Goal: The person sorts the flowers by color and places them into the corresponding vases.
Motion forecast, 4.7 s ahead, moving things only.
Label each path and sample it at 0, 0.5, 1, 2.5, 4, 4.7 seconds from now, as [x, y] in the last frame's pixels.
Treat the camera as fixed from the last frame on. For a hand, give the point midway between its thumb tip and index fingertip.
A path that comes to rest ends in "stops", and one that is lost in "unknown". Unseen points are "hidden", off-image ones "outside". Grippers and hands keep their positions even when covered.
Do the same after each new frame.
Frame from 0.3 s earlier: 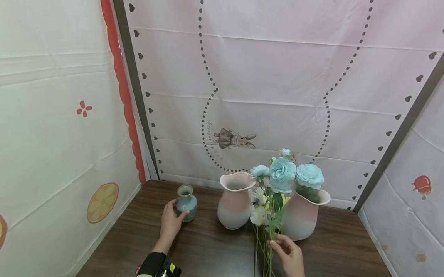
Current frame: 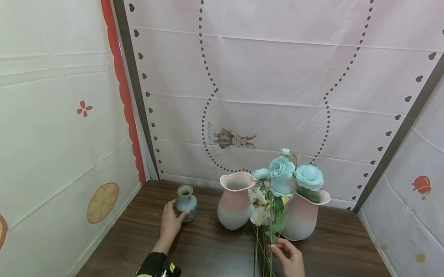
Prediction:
light blue rose stem: [278, 193] [280, 196] [281, 199] [293, 200] [360, 141] [383, 114]
right hand: [262, 242] [268, 244] [278, 248] [295, 245] [328, 192] [340, 167]

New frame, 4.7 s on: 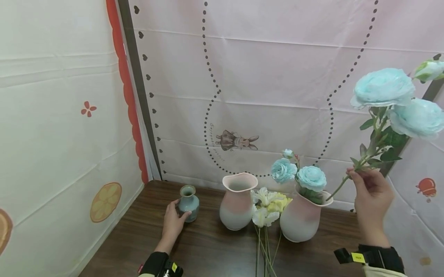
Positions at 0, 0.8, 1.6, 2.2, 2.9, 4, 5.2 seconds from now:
light blue rose stem: [387, 115] [367, 123] [354, 127] [350, 129] [319, 163] stops
right hand: [343, 168] [331, 169] [325, 173] [324, 175] [323, 184] [328, 192] [326, 202]

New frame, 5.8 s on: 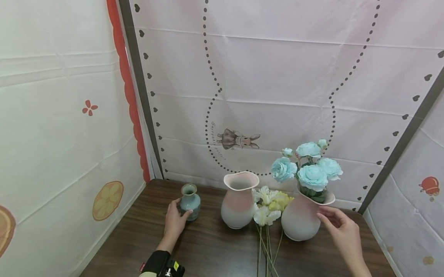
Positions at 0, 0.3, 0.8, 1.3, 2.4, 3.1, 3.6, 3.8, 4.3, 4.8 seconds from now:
white iris flower stem: [266, 216] [266, 216] [266, 216] [266, 216] [266, 216] [265, 217] [264, 217] [264, 215] [267, 208] [270, 200]
right hand: [308, 209] [294, 214] [278, 222] [268, 228] [255, 239] [252, 243] [250, 245] [250, 245] [253, 238] [254, 230]

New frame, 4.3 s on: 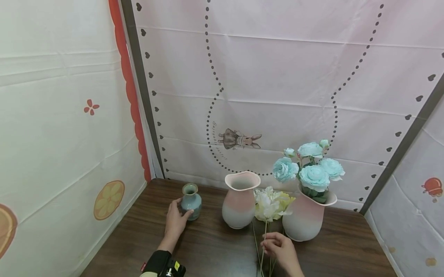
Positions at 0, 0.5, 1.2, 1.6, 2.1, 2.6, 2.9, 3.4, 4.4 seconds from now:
white iris flower stem: [268, 208] [271, 200] [274, 191] [279, 183] [288, 168] [301, 158] [303, 149] [293, 136] hidden
right hand: [254, 238] [255, 230] [254, 222] [253, 212] [259, 196] [260, 179] [260, 170] [253, 154] unknown

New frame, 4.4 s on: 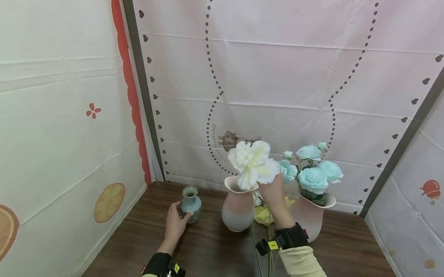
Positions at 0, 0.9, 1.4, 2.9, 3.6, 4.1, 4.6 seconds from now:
white iris flower stem: [258, 199] [258, 199] [258, 199] [258, 199] [271, 197] [273, 195] [278, 189]

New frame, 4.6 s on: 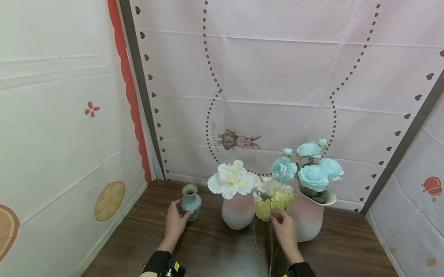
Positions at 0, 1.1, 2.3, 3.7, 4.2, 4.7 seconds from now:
white iris flower stem: [273, 188] [268, 177] [274, 154] [269, 138] [259, 138] [250, 152]
right hand: [261, 213] [258, 204] [251, 181] [244, 161] [239, 161] [238, 167]

